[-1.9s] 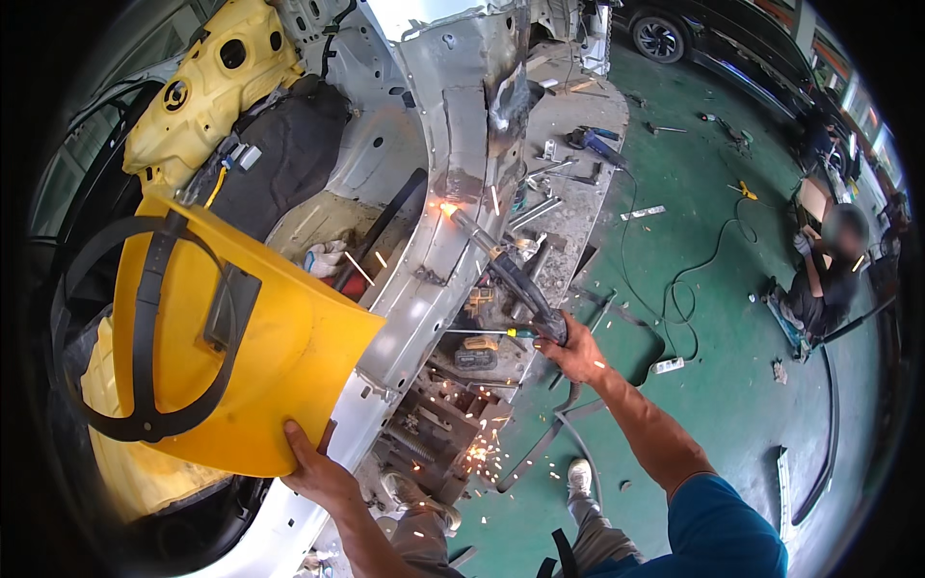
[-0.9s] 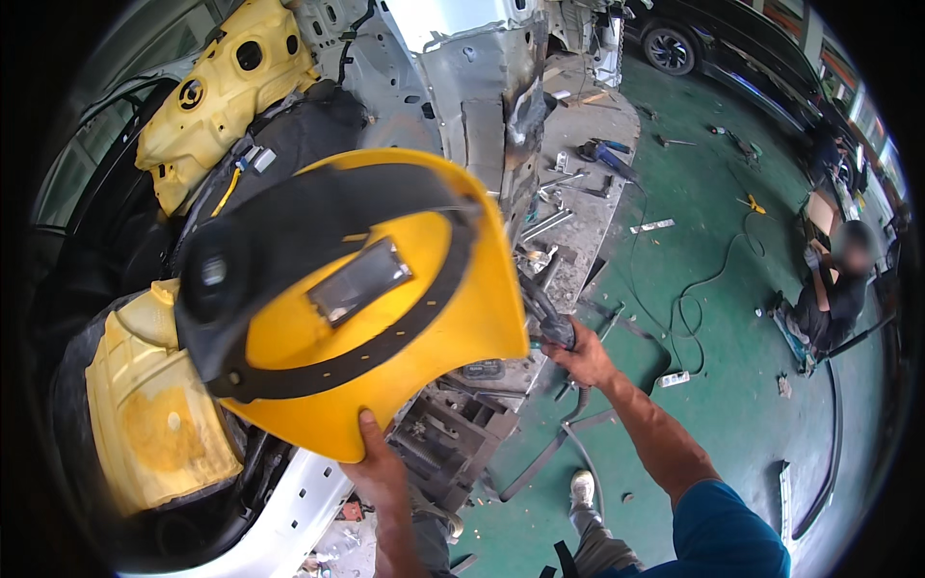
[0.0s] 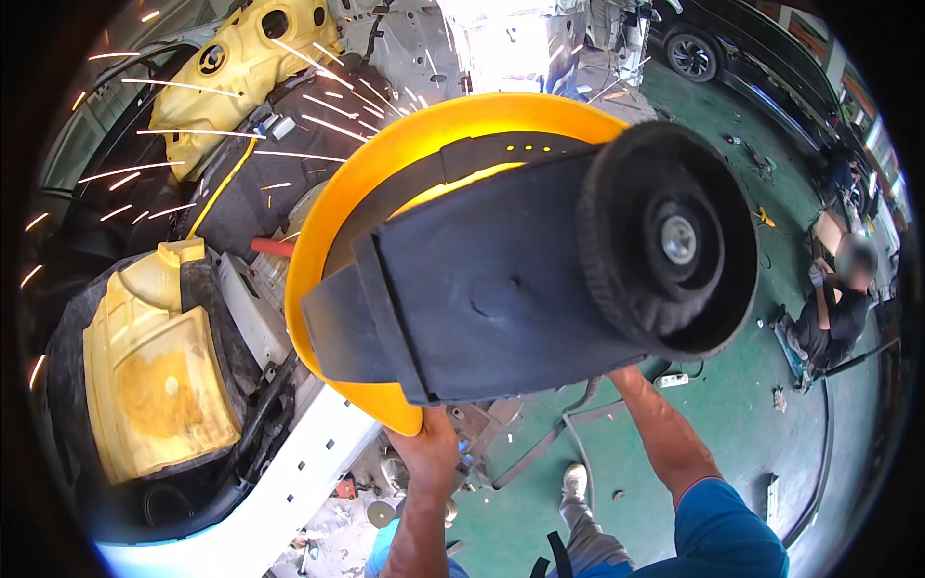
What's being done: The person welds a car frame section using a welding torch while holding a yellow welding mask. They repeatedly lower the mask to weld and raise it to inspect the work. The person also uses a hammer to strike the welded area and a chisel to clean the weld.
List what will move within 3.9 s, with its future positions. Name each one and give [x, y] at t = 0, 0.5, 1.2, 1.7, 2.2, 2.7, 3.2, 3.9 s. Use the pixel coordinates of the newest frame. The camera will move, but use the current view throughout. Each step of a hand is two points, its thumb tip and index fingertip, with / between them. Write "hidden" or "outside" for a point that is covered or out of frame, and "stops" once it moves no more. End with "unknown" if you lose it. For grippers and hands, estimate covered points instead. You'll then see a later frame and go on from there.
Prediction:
yellow welding mask: [499, 260] [278, 294] [274, 301] [307, 288] [510, 257] [506, 251] [425, 258] [264, 313]
welding torch with red handle: [564, 290] [567, 287] [550, 283] [547, 277] hidden hidden hidden [547, 282]
left hand: [428, 387]/[413, 369] [318, 400]/[303, 389] [311, 406]/[301, 397] [339, 399]/[332, 389] [424, 384]/[406, 367] [427, 384]/[413, 365] [396, 393]/[380, 376] [306, 410]/[296, 400]

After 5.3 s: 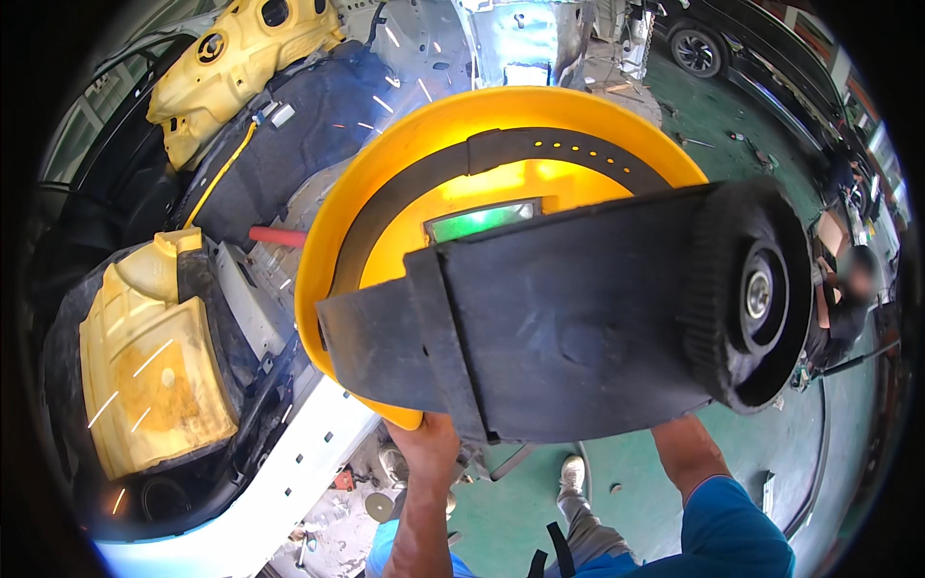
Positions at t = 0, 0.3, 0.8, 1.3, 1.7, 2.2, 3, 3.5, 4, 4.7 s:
yellow welding mask: [528, 267] [524, 267] [508, 268] [306, 263] [233, 313] [322, 270] [533, 292] [355, 270] [230, 333] [249, 306]
welding torch with red handle: hidden hidden hidden [555, 283] [553, 283] [557, 282] [587, 313] [607, 334] [563, 300] [550, 284]
left hand: [432, 394]/[414, 375] [441, 391]/[414, 368] [432, 384]/[409, 364] [335, 389]/[318, 375] [288, 400]/[266, 394] [338, 393]/[322, 381] [433, 394]/[418, 378] [372, 391]/[350, 374] [283, 409]/[264, 399] [299, 405]/[278, 395]
right hand: [569, 343]/[571, 327] [573, 342]/[573, 324] [576, 343]/[575, 321] [568, 344]/[572, 331] [566, 346]/[571, 333] [571, 343]/[576, 328] [571, 349]/[574, 338] [584, 351]/[589, 338] [577, 365]/[588, 331] [567, 349]/[574, 338]

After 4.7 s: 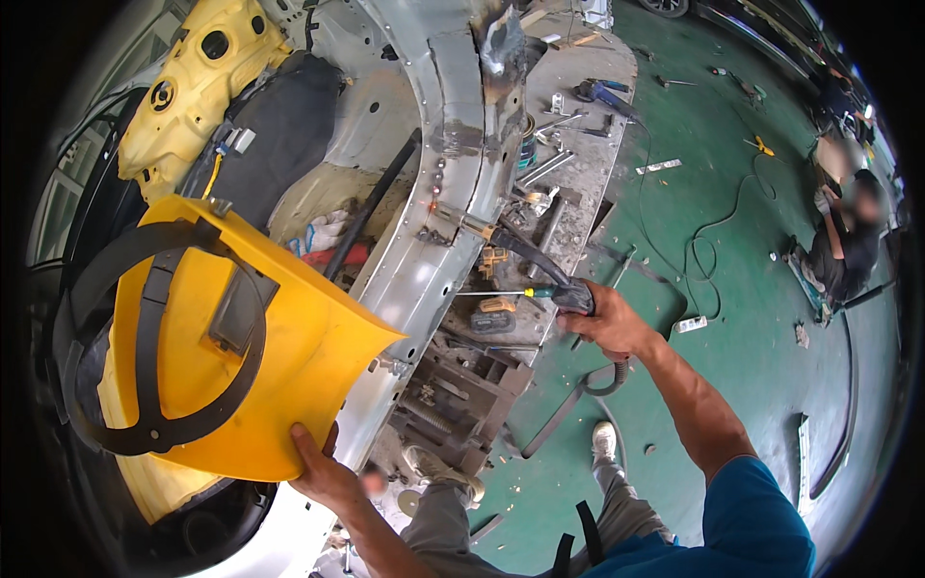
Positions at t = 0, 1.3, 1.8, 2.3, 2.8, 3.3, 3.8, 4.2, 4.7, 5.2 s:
yellow welding mask: [231, 340] [481, 281] [462, 282] [216, 356] [246, 314] [486, 297] [309, 296] [215, 371] [227, 352] [244, 324]
welding torch with red handle: [532, 256] hidden hidden [539, 263] [530, 257] [556, 266] [584, 277] [560, 289] [536, 283] [524, 263]
left hand: [292, 425]/[276, 417] [411, 398]/[391, 383] [397, 396]/[378, 381] [277, 428]/[267, 421] [301, 418]/[286, 410] [401, 406]/[376, 392] [335, 410]/[318, 397] [274, 432]/[262, 424] [279, 430]/[268, 425] [295, 422]/[284, 414]
right hand: [561, 323]/[568, 310] [570, 329]/[565, 307] [573, 324]/[568, 305] [564, 331]/[572, 315] [562, 326]/[573, 313] [581, 337]/[578, 329] [580, 337]/[587, 314] [580, 352]/[593, 317] [562, 349]/[574, 320] [561, 335]/[571, 315]

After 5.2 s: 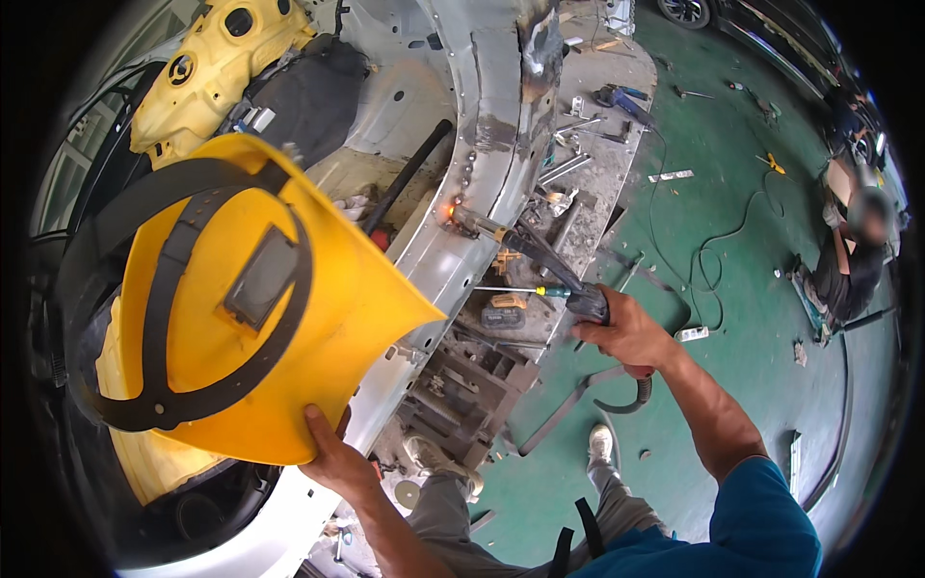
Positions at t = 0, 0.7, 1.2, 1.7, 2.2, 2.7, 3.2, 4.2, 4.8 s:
yellow welding mask: [260, 303] [500, 269] [242, 321] [214, 358] [241, 326] [246, 325] [249, 326] [246, 299] [268, 289]
welding torch with red handle: [546, 260] [580, 266] [606, 270] [613, 286] [601, 283] [602, 285] [608, 295] [664, 303] [690, 317]
left hand: [309, 406]/[295, 398] [424, 389]/[403, 371] [301, 412]/[289, 401] [280, 423]/[269, 415] [294, 412]/[285, 403] [303, 407]/[287, 400] [308, 404]/[295, 396] [243, 362]/[242, 357] [247, 370]/[242, 380]
right hand: [578, 333]/[588, 314] [591, 334]/[586, 322] [611, 349]/[620, 325] [608, 366]/[618, 339] [599, 364]/[609, 336] [602, 367]/[612, 343] [602, 375]/[612, 352] [629, 378]/[641, 360] [650, 385]/[659, 371]

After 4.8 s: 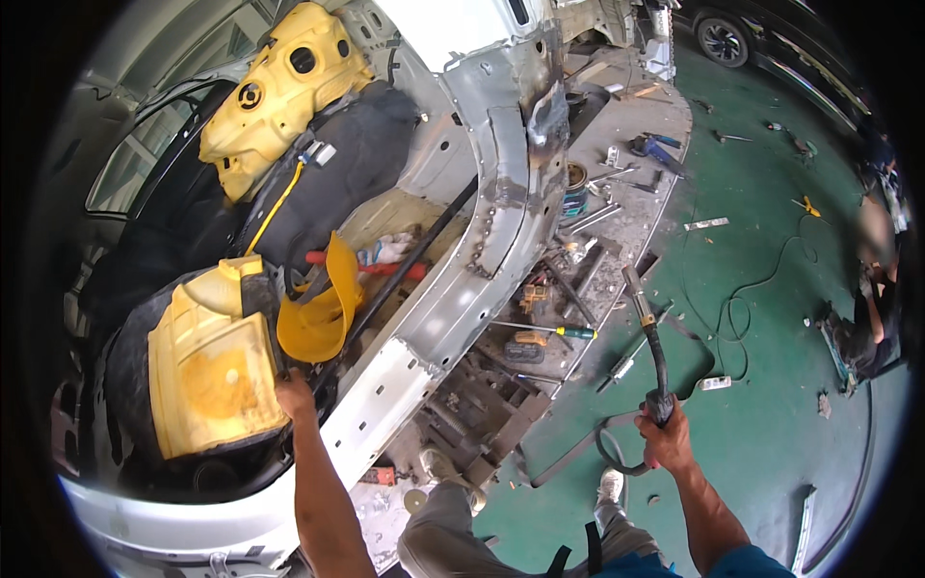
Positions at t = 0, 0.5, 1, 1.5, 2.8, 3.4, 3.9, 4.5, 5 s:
welding torch with red handle: [656, 354] [670, 293] [592, 231] [574, 232] [588, 244] stops
metal hammer: [571, 293] [571, 293] [571, 293] [571, 293] [605, 260] [534, 205] [527, 230] [534, 191] [537, 189]
left hand: [291, 366]/[285, 374] [318, 386]/[302, 380] [304, 405]/[291, 394] [282, 423]/[273, 412] [390, 300]/[379, 291] [401, 293]/[389, 290] stops
right hand: [638, 420]/[649, 409] [654, 314]/[663, 309] [603, 256]/[603, 230] [580, 255]/[585, 238] [636, 290]/[640, 274] [564, 232]/[580, 220] stops

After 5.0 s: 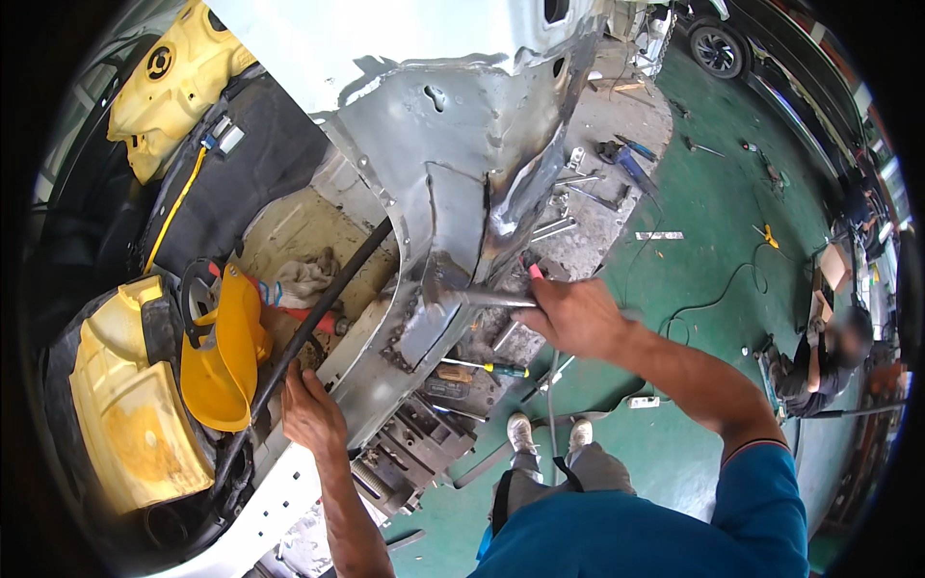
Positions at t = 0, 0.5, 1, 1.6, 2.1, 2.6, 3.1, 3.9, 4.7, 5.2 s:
welding torch with red handle: [532, 269] [532, 269] [532, 269] [532, 269] [532, 269] [532, 269] [532, 269] [532, 269] [584, 285] [709, 340]
metal hammer: [488, 298] [493, 369] [607, 428] [656, 445] [619, 458] [619, 507] [552, 456] [497, 314] [500, 333] [500, 333]
left hand: [306, 371]/[291, 360] [306, 372]/[292, 361] [310, 371]/[295, 359] [314, 367]/[300, 357] [314, 363]/[303, 357] [313, 356]/[305, 357] [316, 360]/[307, 357] [298, 367]/[285, 359] [306, 372]/[297, 360] [274, 375]/[270, 365]
right hand: [510, 346]/[535, 323] [528, 387]/[544, 366] [615, 441]/[628, 445] [650, 462]/[655, 471] [620, 476]/[632, 476] [614, 519]/[618, 522] [563, 481]/[572, 471] [498, 338]/[503, 336] [580, 334]/[588, 320] [668, 383]/[681, 366]

